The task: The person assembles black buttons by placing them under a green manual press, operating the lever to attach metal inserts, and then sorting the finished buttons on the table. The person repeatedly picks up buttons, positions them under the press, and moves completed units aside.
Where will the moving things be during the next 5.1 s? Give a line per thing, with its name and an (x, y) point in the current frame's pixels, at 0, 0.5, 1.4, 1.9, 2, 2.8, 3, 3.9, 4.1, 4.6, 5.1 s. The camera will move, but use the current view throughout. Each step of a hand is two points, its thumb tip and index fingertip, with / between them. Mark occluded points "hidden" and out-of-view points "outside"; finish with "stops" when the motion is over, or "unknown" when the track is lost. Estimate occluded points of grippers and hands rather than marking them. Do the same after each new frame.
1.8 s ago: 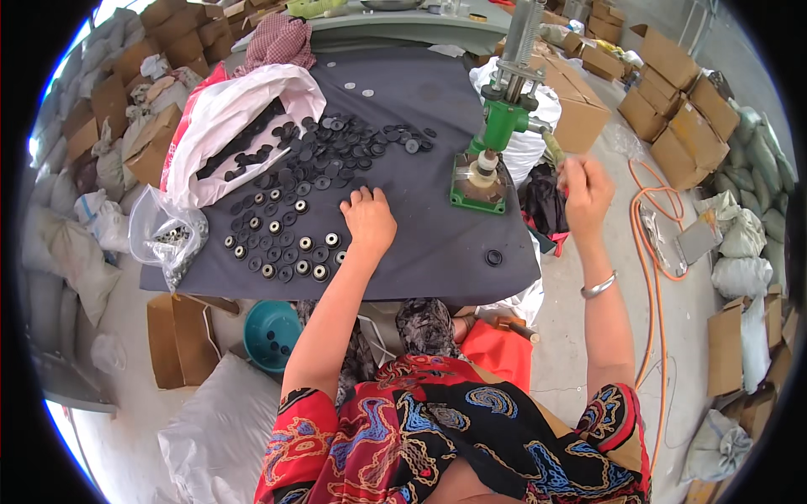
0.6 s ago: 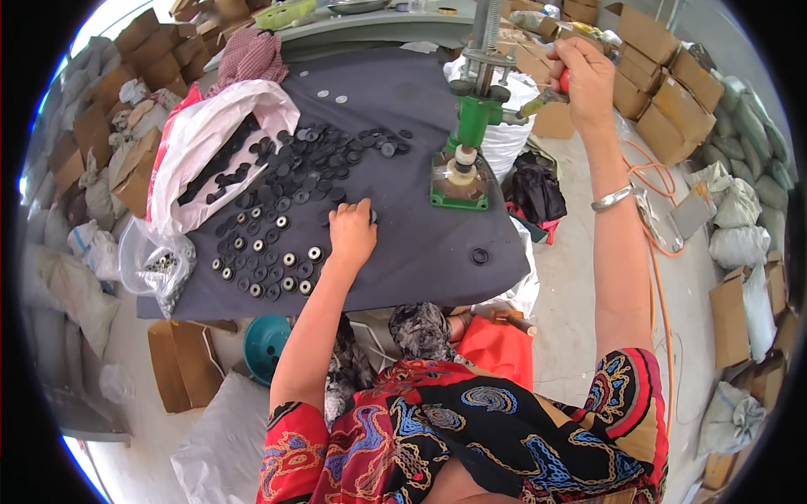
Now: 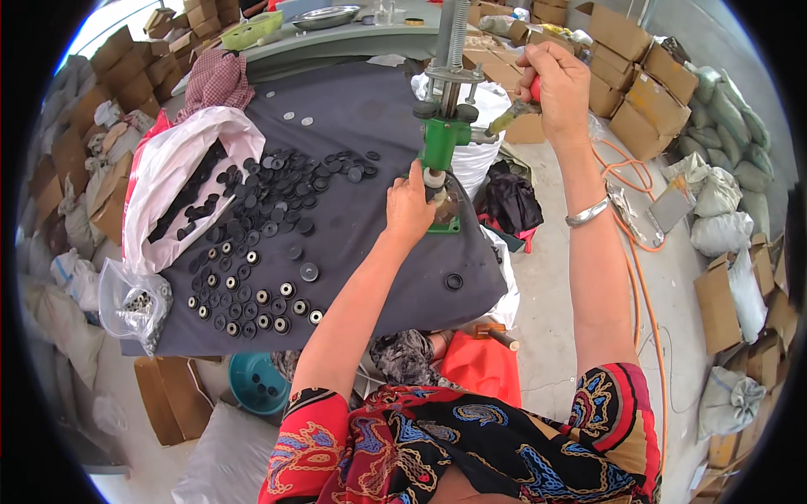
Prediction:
press lever with red knob: (511, 113) (511, 126) (495, 136) (507, 123) (505, 125) (509, 122) (509, 111) (505, 145) (497, 182) (503, 139) (510, 125)
black button: (309, 271) (309, 271) (351, 256) (375, 247) (372, 250) (369, 256) (380, 239) (429, 192) (411, 209) hidden hidden
black button: (294, 252) (294, 252) (294, 252) (294, 252) (294, 252) (294, 252) (294, 252) (294, 252) (294, 252) (327, 237) (362, 223)
left hand: (425, 203)/(415, 162) (436, 196)/(406, 160) (317, 278)/(312, 269) (377, 259)/(372, 237) (378, 261)/(372, 240) (372, 267)/(356, 233) (385, 250)/(367, 213) (431, 198)/(402, 164) (411, 219)/(399, 184) (305, 255)/(291, 233) (307, 258)/(296, 237)
right hand: (530, 49)/(518, 64) (533, 77)/(523, 95) (523, 87)/(515, 105) (531, 62)/(520, 79) (531, 63)/(521, 78) (532, 59)/(521, 74) (526, 42)/(517, 57) (531, 114)/(522, 138) (506, 222)/(500, 232) (528, 100)/(520, 116) (538, 68)/(528, 81)

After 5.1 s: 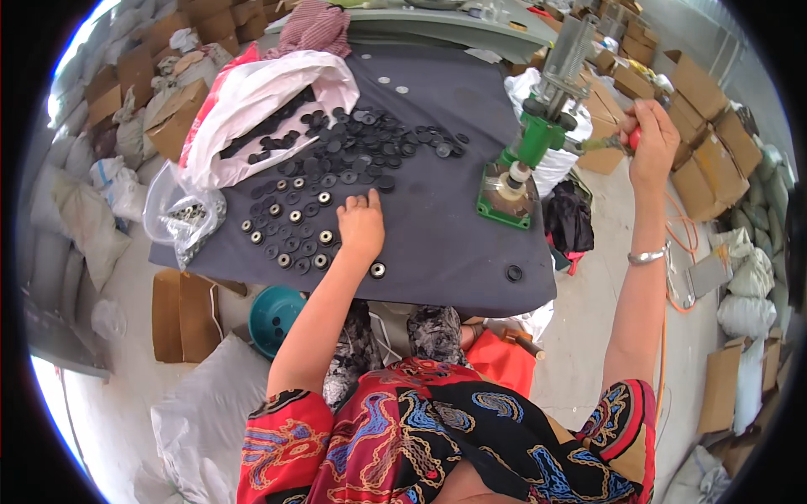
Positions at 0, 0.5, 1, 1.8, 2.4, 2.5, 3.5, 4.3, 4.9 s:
press lever with red knob: (604, 142) (607, 133) (607, 132) (580, 187) (594, 161) (593, 161) (605, 140) (607, 136) (607, 133)
black button: (445, 193) (481, 190) (512, 184) (492, 206) hidden hidden hidden hidden hidden
black button with metal insert: (354, 234) (354, 234) (354, 234) (354, 234) (355, 234) (354, 234) (404, 207) stops
black button with metal insert: (377, 270) (377, 270) (377, 270) (377, 270) (376, 266) (376, 263) (422, 235) stops
black button with metal insert: (320, 260) (320, 260) (320, 260) (320, 260) (320, 260) (320, 260) (320, 260) (372, 227) hidden
left hand: (375, 215)/(370, 192) (476, 203)/(473, 165) (510, 191)/(495, 149) (493, 215)/(492, 182) (381, 264)/(367, 232) (381, 263)/(366, 232) (359, 229)/(360, 218) (371, 231)/(375, 215) (385, 222)/(385, 213)
right hand: (637, 101)/(627, 110) (634, 82)/(623, 93) (635, 83)/(623, 93) (575, 225)/(572, 231) (624, 147)/(614, 156) (625, 147)/(615, 157) (640, 94)/(628, 103) (638, 90)/(627, 96) (637, 85)/(626, 93)

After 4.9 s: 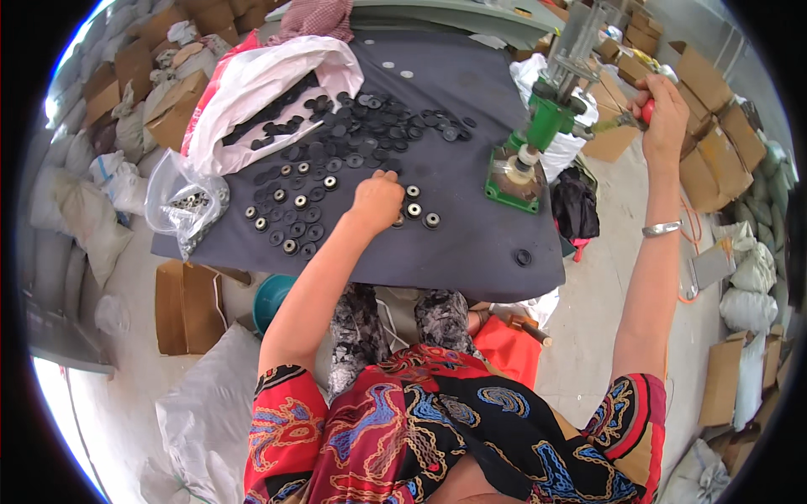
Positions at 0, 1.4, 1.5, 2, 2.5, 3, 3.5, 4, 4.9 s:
press lever with red knob: (619, 121) (617, 100) stops
black button with metal insert: (412, 192) (393, 188) (392, 187) (390, 184) (402, 188) (416, 192) stops
black button with metal insert: (431, 220) (431, 220) (431, 220) (431, 220) (431, 220) (431, 220) (431, 220) (434, 220) (443, 208)
black button cap: hidden hidden hidden hidden hidden (439, 172) (472, 205) (437, 216) (443, 206)
left hand: (394, 207)/(395, 199) (364, 226)/(365, 222) (364, 227)/(365, 223) (362, 228)/(363, 222) (359, 231)/(361, 225) (360, 229)/(363, 225) (360, 229)/(362, 224) (361, 229)/(363, 225) (367, 255)/(362, 259)
right hand: (649, 75)/(638, 83) (401, 204)/(403, 197) (397, 201)/(401, 195) (400, 199)/(401, 195) (381, 200)/(380, 192) (441, 180)/(442, 168) (478, 214)/(471, 200) (440, 224)/(437, 208) (343, 230)/(333, 220)

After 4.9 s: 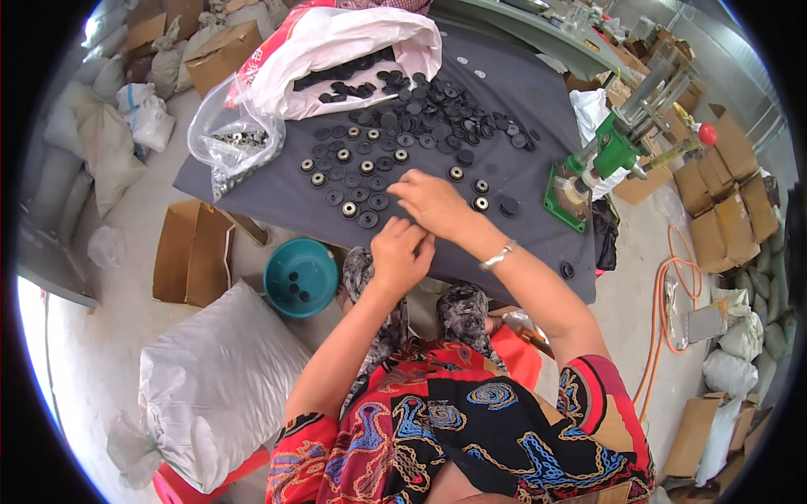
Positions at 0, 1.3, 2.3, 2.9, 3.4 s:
black button cap: (367, 219) (367, 219) (367, 219) (379, 218) (433, 221)
left hand: (426, 235)/(421, 239) (400, 278)/(399, 267) stops
right hand: (403, 206)/(394, 193) (445, 206)/(441, 189) (440, 204)/(440, 189) (376, 228)/(379, 207) (436, 228)/(438, 208)

